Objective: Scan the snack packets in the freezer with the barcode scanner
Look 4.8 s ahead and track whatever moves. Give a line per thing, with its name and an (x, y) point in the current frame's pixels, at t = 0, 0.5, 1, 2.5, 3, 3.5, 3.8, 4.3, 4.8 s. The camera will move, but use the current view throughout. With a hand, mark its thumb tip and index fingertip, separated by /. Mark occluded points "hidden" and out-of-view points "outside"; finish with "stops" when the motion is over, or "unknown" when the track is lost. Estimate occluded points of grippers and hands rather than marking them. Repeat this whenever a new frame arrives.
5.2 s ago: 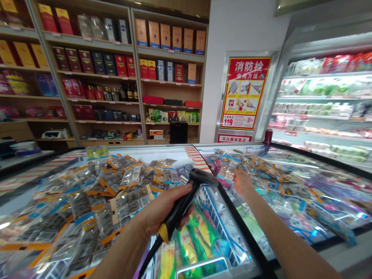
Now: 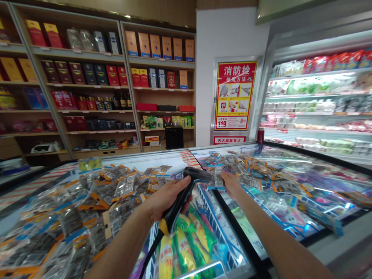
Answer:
black and yellow barcode scanner: (182, 196) (213, 185) (250, 196) (298, 170) (312, 168) (283, 157) (278, 157) (254, 160) (255, 152)
clear snack packet with blue edges: hidden hidden hidden hidden (220, 160) (213, 164) (210, 166) (179, 175) (152, 177)
left hand: (192, 177)/(192, 193) (212, 174)/(218, 178) unknown

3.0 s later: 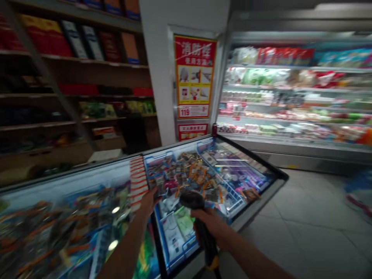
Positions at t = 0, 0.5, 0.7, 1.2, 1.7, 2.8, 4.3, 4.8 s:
black and yellow barcode scanner: (201, 223) (178, 223) (176, 222) (173, 203) (186, 178) (172, 202) (178, 191) (191, 188)
clear snack packet with blue edges: (155, 190) (147, 195) (145, 197) (110, 214) (68, 232) hidden hidden hidden
clear snack packet with orange edges: hidden hidden hidden hidden hidden (147, 183) (84, 227) hidden
left hand: (157, 188)/(159, 187) (146, 195)/(147, 196) (144, 197)/(145, 196) (108, 213)/(110, 216) (71, 237)/(56, 238) (145, 191)/(144, 188) (82, 232)/(73, 231) (163, 186)/(160, 181)
right hand: (189, 213)/(189, 219) (169, 209)/(171, 219) (165, 208)/(167, 218) (165, 200)/(167, 205) (183, 176)/(184, 180) (168, 194)/(166, 197) (175, 186)/(176, 189) (188, 183)/(188, 187)

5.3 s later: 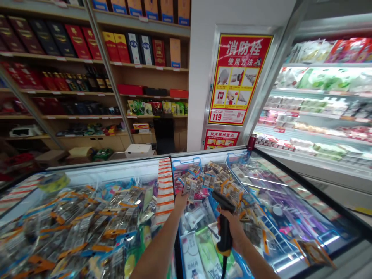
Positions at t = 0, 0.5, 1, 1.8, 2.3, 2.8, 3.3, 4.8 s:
black and yellow barcode scanner: (224, 220) (203, 239) (201, 245) (198, 246) (198, 243) (197, 240) (196, 247) (198, 245)
clear packet of dark snacks: (182, 189) (162, 186) (156, 188) (157, 188) (157, 186) (157, 186) hidden (152, 189)
right hand: (221, 209)/(218, 215) (195, 224)/(193, 230) (192, 229)/(191, 239) (190, 227)/(188, 236) (188, 226)/(189, 236) (187, 221)/(186, 229) (186, 226)/(186, 236) (188, 229)/(191, 248)

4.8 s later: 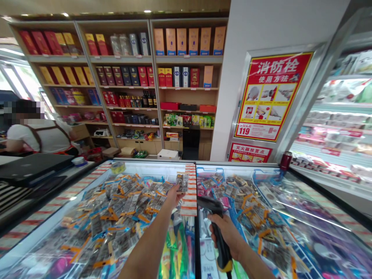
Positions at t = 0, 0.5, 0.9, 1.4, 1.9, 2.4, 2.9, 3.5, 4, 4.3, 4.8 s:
black and yellow barcode scanner: (218, 229) (227, 224) (242, 220) (259, 232) (252, 227) (221, 220) (214, 227) (214, 230) (211, 231) (212, 234) (207, 233)
clear packet of dark snacks: (182, 183) (164, 192) hidden hidden hidden hidden hidden hidden hidden hidden hidden
clear snack packet with blue trim: hidden hidden hidden (210, 182) (201, 181) (190, 179) (181, 182) (180, 181) (179, 183) (180, 183) (178, 185)
left hand: (180, 185)/(181, 185) (161, 193)/(161, 194) unknown
right hand: (210, 215)/(211, 229) (219, 213)/(221, 226) (235, 211)/(238, 220) (253, 221)/(254, 231) (246, 217)/(246, 227) (214, 210)/(215, 224) (207, 215)/(208, 231) (207, 218)/(207, 234) (205, 216)/(205, 231) (204, 218)/(203, 233) (200, 220)/(199, 235)

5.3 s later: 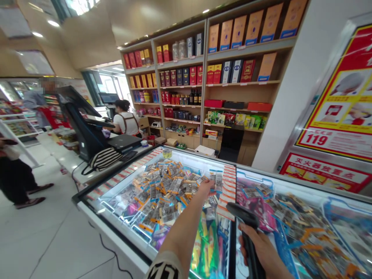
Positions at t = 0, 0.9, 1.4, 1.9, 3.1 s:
black and yellow barcode scanner: (248, 239) (243, 236) (245, 237) (245, 241) outside
left hand: (215, 180)/(213, 181) (213, 185)/(211, 181) (215, 185)/(214, 183) (215, 184)/(213, 182) (234, 201)/(232, 190)
right hand: (239, 223)/(241, 241) (235, 219)/(235, 235) (238, 218)/(236, 229) (239, 220)/(236, 231) (331, 276)/outside

